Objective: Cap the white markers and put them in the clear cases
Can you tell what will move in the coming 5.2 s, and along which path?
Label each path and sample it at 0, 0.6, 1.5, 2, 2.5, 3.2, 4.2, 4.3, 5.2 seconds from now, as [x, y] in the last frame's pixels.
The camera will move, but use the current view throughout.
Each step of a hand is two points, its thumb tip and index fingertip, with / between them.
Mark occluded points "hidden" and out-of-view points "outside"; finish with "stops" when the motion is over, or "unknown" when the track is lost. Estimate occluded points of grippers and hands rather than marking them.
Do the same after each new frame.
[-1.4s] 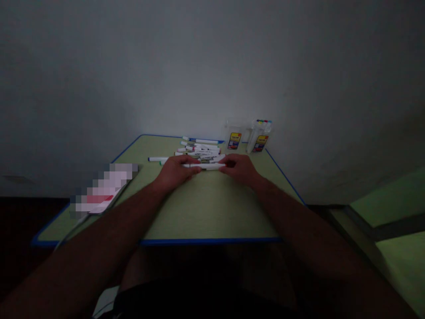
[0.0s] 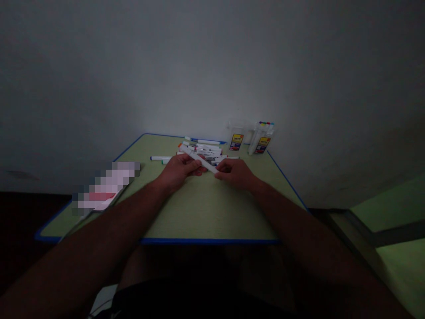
white marker with orange ends: [199, 159] [198, 162] [212, 159] [214, 160] [220, 155] [285, 113] [264, 132] stops
left hand: [202, 162]/[203, 159] [202, 158]/[203, 165] [198, 165]/[198, 160] [203, 168]/[200, 158] [198, 164]/[199, 158] [197, 169]/[198, 170] stops
right hand: [214, 176]/[216, 173] [218, 165]/[220, 169] [227, 152]/[230, 155] [230, 161]/[229, 158] [236, 148]/[238, 148] [315, 106]/[316, 105] [269, 124]/[269, 122] [269, 125]/[268, 123] [267, 126]/[267, 126]

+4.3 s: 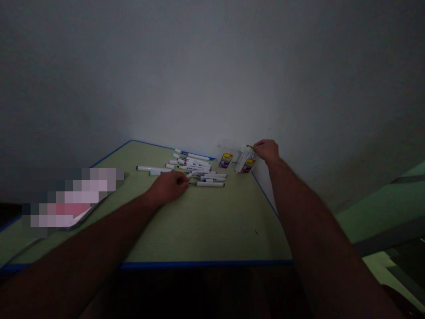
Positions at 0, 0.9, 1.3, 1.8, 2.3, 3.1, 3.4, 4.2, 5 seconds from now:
white marker with black ends: [210, 184] [210, 184] [210, 184] [210, 184] [210, 184] [210, 184] [209, 185] [209, 187] [222, 175]
left hand: [187, 185]/[187, 186] [187, 185]/[187, 186] [187, 185]/[186, 185] [178, 180]/[180, 180] [153, 161]/[155, 158] [155, 172]/[157, 170] [158, 173]/[159, 172] [163, 172]/[166, 170] [193, 162]/[195, 156]
right hand: [254, 149]/[254, 147] [253, 150]/[252, 149] [255, 147]/[255, 146] [235, 153]/[234, 159] [226, 174]/[222, 172] [220, 182]/[216, 180] [220, 184]/[216, 182] [213, 190]/[209, 185] [221, 180]/[218, 176]

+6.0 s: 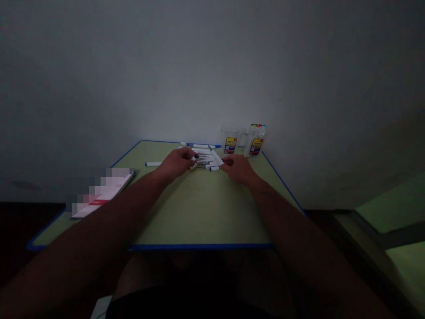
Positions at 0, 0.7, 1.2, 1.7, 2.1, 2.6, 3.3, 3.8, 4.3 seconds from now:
white marker cap with black end: [195, 156] [191, 160] [193, 162] [191, 164] [191, 161] stops
right hand: [223, 166]/[219, 162] [217, 164]/[215, 163] [217, 166]/[215, 166] [217, 169]/[216, 167] [216, 170]/[216, 167] [216, 168]/[216, 165] [216, 168]/[216, 164] stops

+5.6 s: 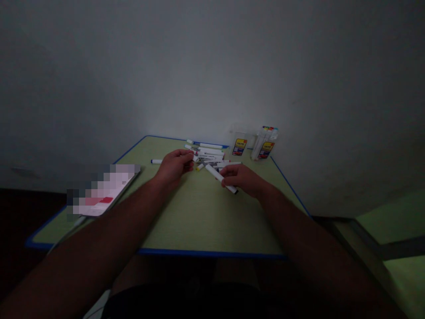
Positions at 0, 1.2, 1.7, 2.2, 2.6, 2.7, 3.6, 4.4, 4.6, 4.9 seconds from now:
white marker with black ends: [221, 178] [220, 161] [221, 159] [216, 160] [209, 164] stops
left hand: [195, 156]/[194, 154] [204, 166]/[203, 161] [202, 163]/[199, 159] [203, 164]/[201, 158] [208, 167]/[204, 159] [208, 168]/[205, 159] [203, 167]/[201, 161] [207, 168]/[205, 162] [205, 168]/[203, 164] [206, 167]/[202, 160]
right hand: [222, 185]/[220, 179] [224, 164]/[231, 157] [228, 159]/[235, 156] [228, 161]/[234, 157] [223, 171]/[226, 167] [222, 171]/[226, 167] [223, 165]/[227, 158] [224, 164]/[228, 162] stops

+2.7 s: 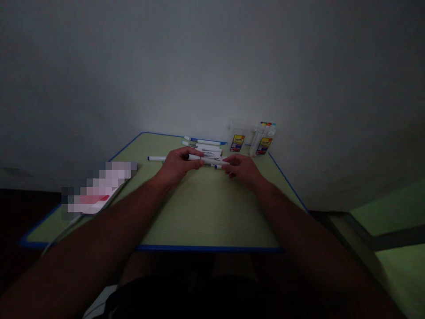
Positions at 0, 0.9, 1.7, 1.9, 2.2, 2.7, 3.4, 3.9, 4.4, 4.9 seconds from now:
white marker with black ends: [207, 160] [208, 158] [208, 160] [208, 159] [208, 159] [201, 154] [196, 156] [204, 172] [210, 166] [215, 161]
left hand: [206, 164]/[202, 156] [201, 163]/[198, 158] [204, 164]/[203, 158] [203, 164]/[200, 160] [203, 164]/[199, 157] [204, 157]/[201, 151] [201, 153]/[204, 150] [209, 167]/[211, 166] [207, 169]/[208, 167] [203, 167]/[205, 163]
right hand: [220, 167]/[223, 163] [220, 162]/[224, 154] [222, 161]/[226, 158] [222, 162]/[225, 159] [223, 161]/[227, 158] [219, 169]/[222, 166] [218, 165]/[221, 168] [222, 159]/[222, 155] [223, 157]/[226, 158] [228, 154]/[232, 153]

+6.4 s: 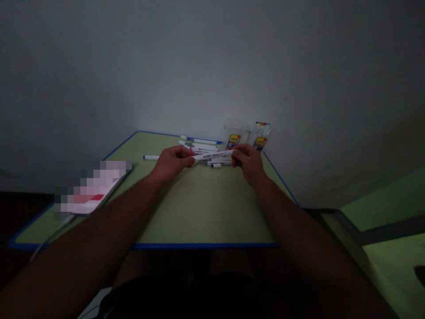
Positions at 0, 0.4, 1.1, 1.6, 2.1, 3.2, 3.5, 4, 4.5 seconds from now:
white marker with black ends: [213, 155] [212, 156] [211, 155] [229, 149] [254, 137] [268, 131] [262, 135] hidden hidden
left hand: [197, 161]/[194, 156] [197, 159]/[194, 157] [197, 163]/[196, 154] [195, 163]/[194, 162] [194, 167]/[196, 167] stops
right hand: [231, 150]/[234, 150] [230, 148]/[233, 151] [229, 154]/[230, 148] [248, 141]/[252, 138] [274, 129]/[278, 126] [279, 119]/[279, 114] [268, 124]/[268, 122] [265, 127]/[266, 123] [239, 131]/[240, 140]

